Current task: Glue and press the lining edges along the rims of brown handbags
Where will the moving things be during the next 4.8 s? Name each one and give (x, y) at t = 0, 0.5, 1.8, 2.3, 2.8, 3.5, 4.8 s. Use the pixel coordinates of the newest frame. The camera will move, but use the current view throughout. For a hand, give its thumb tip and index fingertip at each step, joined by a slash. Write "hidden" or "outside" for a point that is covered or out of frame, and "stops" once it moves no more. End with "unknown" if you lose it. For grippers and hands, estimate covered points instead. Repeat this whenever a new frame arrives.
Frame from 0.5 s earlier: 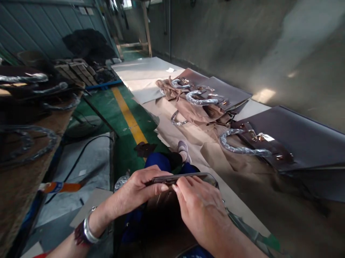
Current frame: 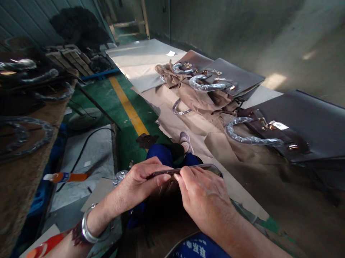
brown handbag with tan lining: (164, 208) (169, 210) (175, 214) (176, 213) (171, 200) (178, 210) (180, 206)
left hand: (168, 176)/(177, 172) (165, 174)/(170, 178) (163, 178)/(167, 182) (160, 178)/(166, 181) unknown
right hand: (183, 174)/(182, 183) (180, 187)/(188, 190) (190, 173)/(184, 165) (189, 172)/(186, 170) (186, 165)/(187, 169) (192, 166)/(189, 169) (200, 168)/(203, 171)

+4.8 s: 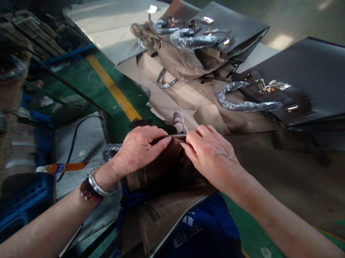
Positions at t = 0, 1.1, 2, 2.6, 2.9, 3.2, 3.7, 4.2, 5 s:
brown handbag with tan lining: (164, 183) (165, 182) (164, 182) (163, 176) (160, 177) (160, 174) (164, 183) (156, 181) (142, 180)
left hand: (169, 139)/(168, 140) (171, 142)/(170, 144) (172, 142)/(171, 144) (138, 152)/(147, 140) (135, 146)/(143, 147) (139, 144)/(145, 130) (178, 142)/(181, 149) (165, 141)/(170, 150) (161, 152)/(171, 148)
right hand: (186, 142)/(190, 145) (192, 139)/(188, 133) (190, 137)/(190, 141) (192, 135)/(194, 141) (188, 135)/(190, 140) (187, 134)/(189, 140) (189, 135)/(188, 145) (195, 153)/(201, 166) (180, 155)/(197, 160)

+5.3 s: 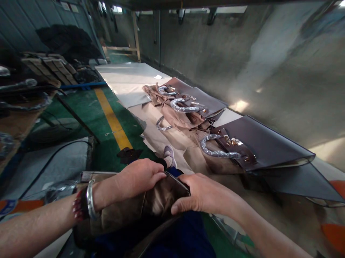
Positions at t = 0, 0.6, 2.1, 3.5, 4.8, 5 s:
brown handbag with tan lining: (137, 211) (140, 223) (160, 205) (163, 193) (161, 205) (160, 206)
left hand: (163, 175)/(157, 182) (165, 182)/(170, 181) (163, 164)/(159, 169) (165, 169)/(165, 171) (166, 168)/(166, 170) (166, 172)/(166, 173)
right hand: (171, 206)/(182, 196) (180, 190)/(191, 198) (173, 164)/(175, 164) (173, 162)/(172, 164) (176, 164)/(174, 167) (176, 167)/(174, 172)

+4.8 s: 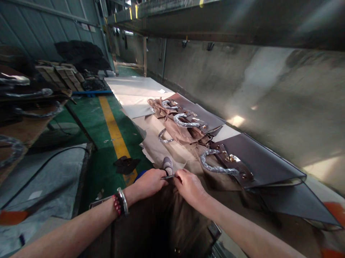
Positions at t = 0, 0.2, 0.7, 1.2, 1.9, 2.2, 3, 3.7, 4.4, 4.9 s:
brown handbag with tan lining: (159, 222) (158, 223) (163, 226) (174, 228) (178, 227) (180, 224) (176, 224) (173, 236) (171, 240) (161, 224)
left hand: (166, 182)/(165, 184) (166, 186)/(166, 187) (167, 184)/(167, 194) (174, 191)/(172, 200) (178, 192)/(178, 205) (180, 194)/(179, 203) (174, 184)/(176, 191) (184, 203)/(179, 202) (179, 196)/(176, 202) (168, 189)/(168, 194)
right hand: (176, 178)/(174, 181) (176, 181)/(174, 186) (170, 182)/(170, 188) (178, 197)/(174, 193) (179, 187)/(179, 193) (181, 194)/(182, 196) (182, 200)/(183, 206) (180, 189)/(182, 198) (179, 189)/(178, 191) (183, 186)/(183, 169)

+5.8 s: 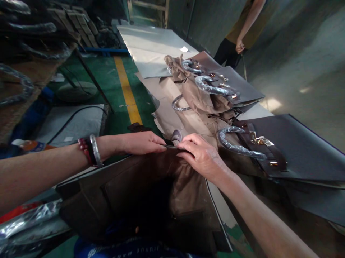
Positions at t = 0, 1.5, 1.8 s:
right hand: (179, 152)/(177, 147) (179, 154)/(181, 156) (179, 152)/(183, 154)

